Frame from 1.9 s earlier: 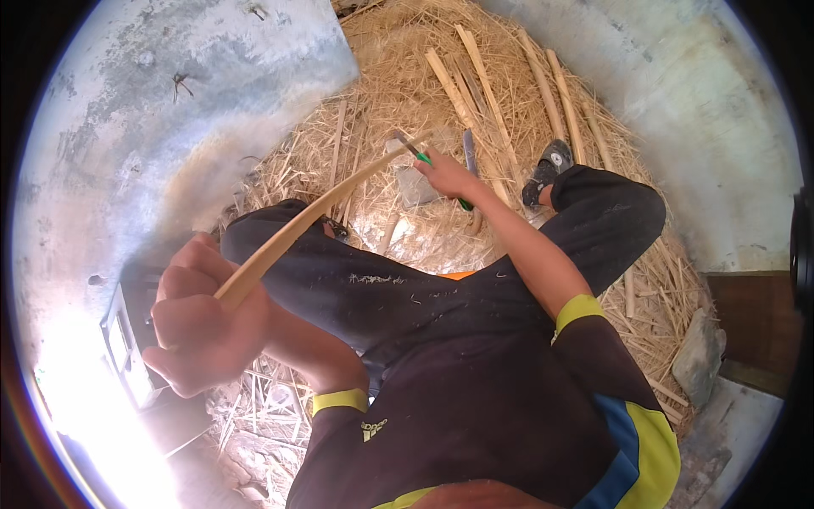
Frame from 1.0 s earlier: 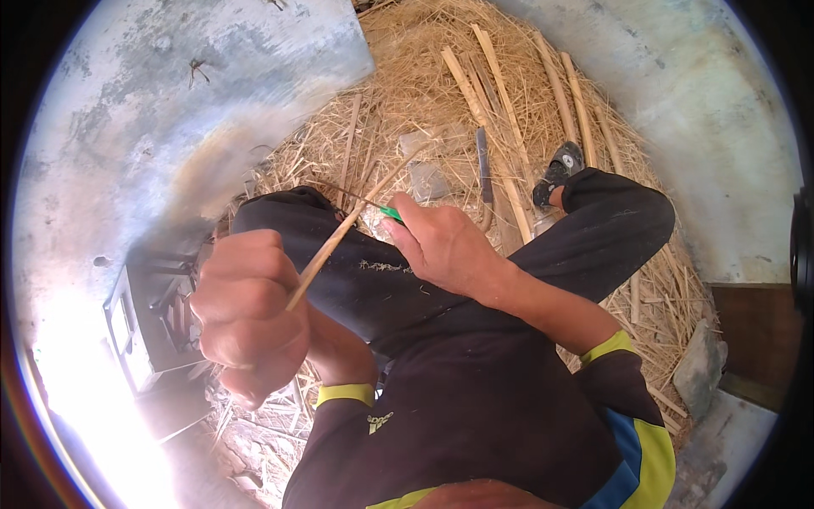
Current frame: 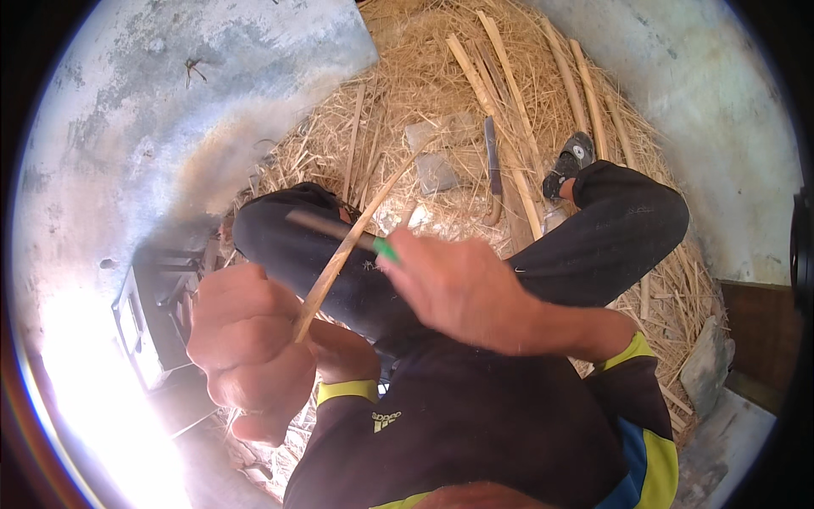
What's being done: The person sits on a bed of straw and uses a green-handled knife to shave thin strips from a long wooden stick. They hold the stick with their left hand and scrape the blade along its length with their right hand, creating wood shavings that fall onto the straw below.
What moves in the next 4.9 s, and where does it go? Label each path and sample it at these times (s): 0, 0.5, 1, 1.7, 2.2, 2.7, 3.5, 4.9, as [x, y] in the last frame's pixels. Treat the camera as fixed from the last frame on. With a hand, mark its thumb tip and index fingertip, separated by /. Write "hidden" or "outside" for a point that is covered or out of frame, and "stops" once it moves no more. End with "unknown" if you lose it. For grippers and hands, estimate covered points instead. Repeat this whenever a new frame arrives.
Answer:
long flat bamboo strip: [365, 219] [365, 206] [342, 223] [342, 210] [347, 207] [362, 205] [351, 202] [322, 217]
green-handled utility knife: [383, 248] [459, 189] [405, 221] [366, 244] [356, 253] [365, 237] [460, 184] [315, 282]
left hand: [259, 431]/[299, 350] [262, 403]/[300, 327] [249, 437]/[240, 334] [199, 339]/[215, 333] [185, 295]/[179, 426] [199, 293]/[173, 361] [179, 277]/[139, 327] [199, 385]/[203, 311]
right hand: [392, 270]/[411, 254] [462, 200]/[473, 191] [411, 246]/[428, 236] [379, 260]/[401, 253] [373, 260]/[393, 254] [381, 256]/[393, 246] [465, 198]/[472, 194] [345, 298]/[362, 277]

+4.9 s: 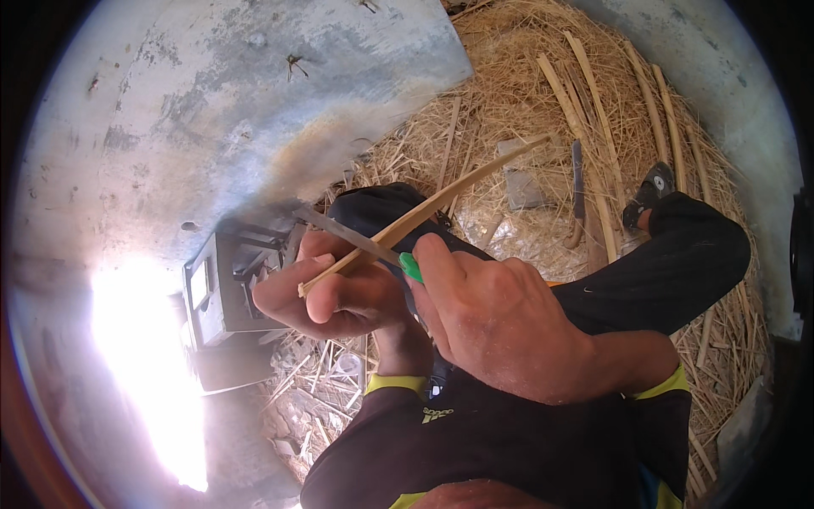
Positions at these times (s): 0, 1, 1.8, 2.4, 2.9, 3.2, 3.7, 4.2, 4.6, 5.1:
long flat bamboo strip: [430, 206] [440, 245] [444, 218] [447, 201] [451, 201] [454, 197] [461, 196] [462, 188] [458, 173] [432, 188]
green-handled utility knife: [408, 265] [566, 211] [461, 259] [457, 237] [496, 200] [498, 197] [489, 198] [522, 173] [535, 161] [430, 205]
left hand: [302, 313]/[311, 265] [346, 322]/[345, 271] [347, 356]/[335, 273] [276, 308]/[310, 256] [313, 271]/[313, 268] [291, 283]/[315, 275] [293, 282]/[314, 293] [306, 227]/[303, 274] [296, 192]/[287, 226] [244, 244]/[301, 238]
right hand: [431, 282]/[449, 268] [566, 227]/[568, 232] [466, 286]/[489, 276] [460, 256]/[484, 249] [489, 221]/[506, 218] [492, 205]/[507, 201] [491, 206]/[501, 201] [521, 179]/[528, 178] [536, 165]/[544, 166] [438, 225]/[455, 212]

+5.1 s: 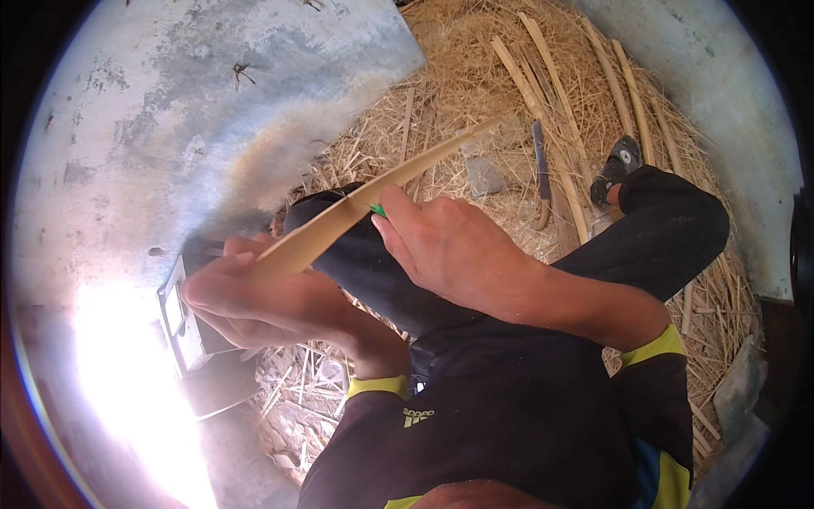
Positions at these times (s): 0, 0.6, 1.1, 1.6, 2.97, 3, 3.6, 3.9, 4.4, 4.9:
long flat bamboo strip: [371, 195] [399, 196] [427, 191] [423, 187] [422, 182] [423, 179] [407, 178] [401, 189] [413, 148] [364, 61]
green-handled utility knife: [378, 210] [449, 184] [426, 243] [445, 185] [467, 168] [457, 172] [442, 163] [550, 176] [511, 183] [511, 235]
left hand: [182, 285]/[240, 267] [219, 338]/[264, 277] [256, 386]/[298, 299] [229, 366]/[280, 304] [227, 352]/[270, 319] [229, 352]/[272, 317] [228, 294]/[248, 279] [200, 297]/[248, 278] [154, 269]/[214, 223] [172, 38]/[176, 36]
right hand: [388, 231]/[406, 214] [454, 200]/[468, 189] [448, 250]/[463, 239] [449, 205]/[463, 190] [469, 186]/[480, 180] [464, 186]/[476, 180] [448, 174]/[457, 158] [551, 176]/[554, 180] [511, 189]/[517, 184] [538, 205]/[548, 202]

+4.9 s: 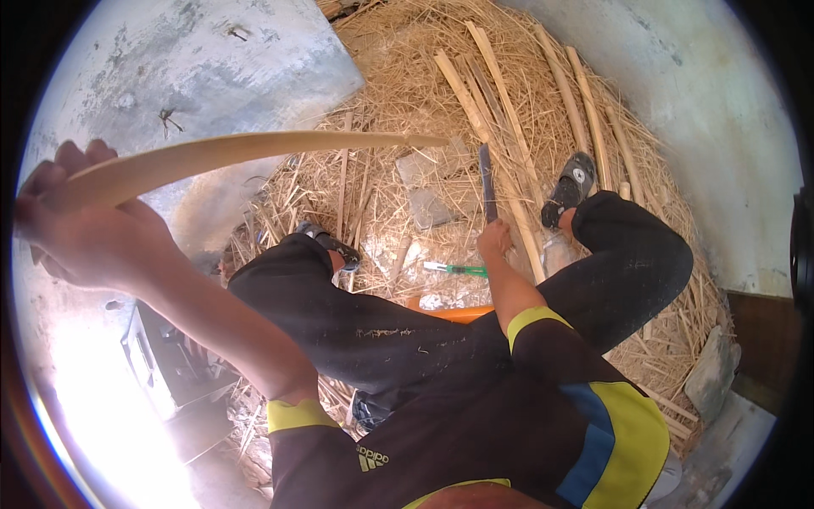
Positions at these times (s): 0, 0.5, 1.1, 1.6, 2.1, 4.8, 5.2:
long flat bamboo strip: [267, 144] [225, 109] [247, 106] [294, 106] [281, 104] [238, 164] [236, 237]
green-handled utility knife: [460, 270] [460, 270] [460, 270] [460, 270] [460, 270] [460, 270] [467, 252]
machete with wooden handle: [488, 193] [490, 197] [511, 103] [464, 102] [450, 145] [488, 187] [488, 187]
right hand: [488, 230]/[498, 225] [489, 221]/[498, 223] [490, 136]/[503, 127] [474, 135]/[484, 160] [465, 187]/[476, 197] [478, 269]/[478, 261] [477, 251]/[484, 252]

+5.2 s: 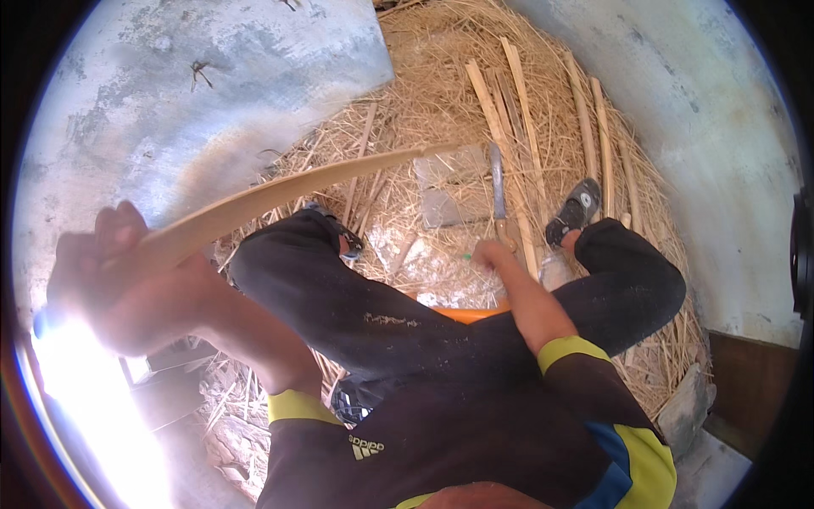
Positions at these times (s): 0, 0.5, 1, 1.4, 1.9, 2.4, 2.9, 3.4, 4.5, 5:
long flat bamboo strip: [293, 187] [326, 302] [333, 343] [332, 347] [364, 328] [368, 329] [381, 308] [381, 299] [396, 288] [380, 270]
green-handled utility knife: [468, 256] [427, 305] [343, 366] [406, 300] [385, 353] [381, 346] [390, 332] [448, 272] [441, 286] [447, 240]
left hand: [50, 288]/[109, 251] [198, 454]/[233, 381] [225, 466]/[246, 394] [223, 456]/[249, 392] [243, 480]/[257, 404] [224, 474]/[256, 411] [242, 464]/[264, 430] [244, 479]/[277, 432] [285, 495]/[317, 456] [227, 463]/[257, 427]
right hand: [477, 257]/[483, 259] [450, 293]/[434, 286] [378, 358]/[382, 339] [431, 287]/[439, 265] [387, 343]/[405, 329] [394, 327]/[412, 312] [401, 321]/[418, 310] [422, 288]/[437, 277] [460, 278]/[463, 268] [436, 249]/[447, 239]

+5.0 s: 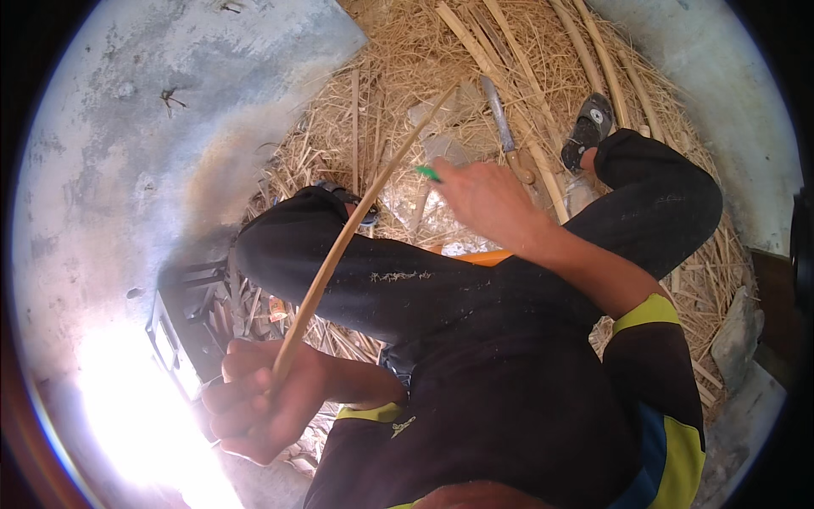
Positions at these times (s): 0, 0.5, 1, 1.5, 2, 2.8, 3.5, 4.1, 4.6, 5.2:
long flat bamboo strip: [355, 219] [347, 213] [342, 218] [342, 231] [336, 245] [337, 253] [318, 259] [313, 263] [327, 264] [319, 273]
green-handled utility knife: [426, 172] [463, 144] [442, 151] [404, 199] [390, 209] [406, 179] [420, 167] [416, 192] [411, 220] [416, 203]
left hand: [222, 438]/[251, 401] [198, 415]/[226, 386] [203, 418]/[203, 425] [191, 398]/[205, 436] [190, 470]/[215, 448] [203, 490]/[252, 462] [190, 471]/[237, 441] [199, 472]/[239, 441] [234, 495]/[266, 453] [231, 489]/[267, 457]
right hand: [435, 189]/[446, 177] [462, 158]/[468, 153] [441, 167]/[456, 162] [418, 221]/[424, 207] [417, 214]/[427, 202] [416, 190]/[427, 178] [427, 176]/[439, 172] [490, 156]/[493, 149] [421, 223]/[431, 206] [419, 215]/[434, 202]

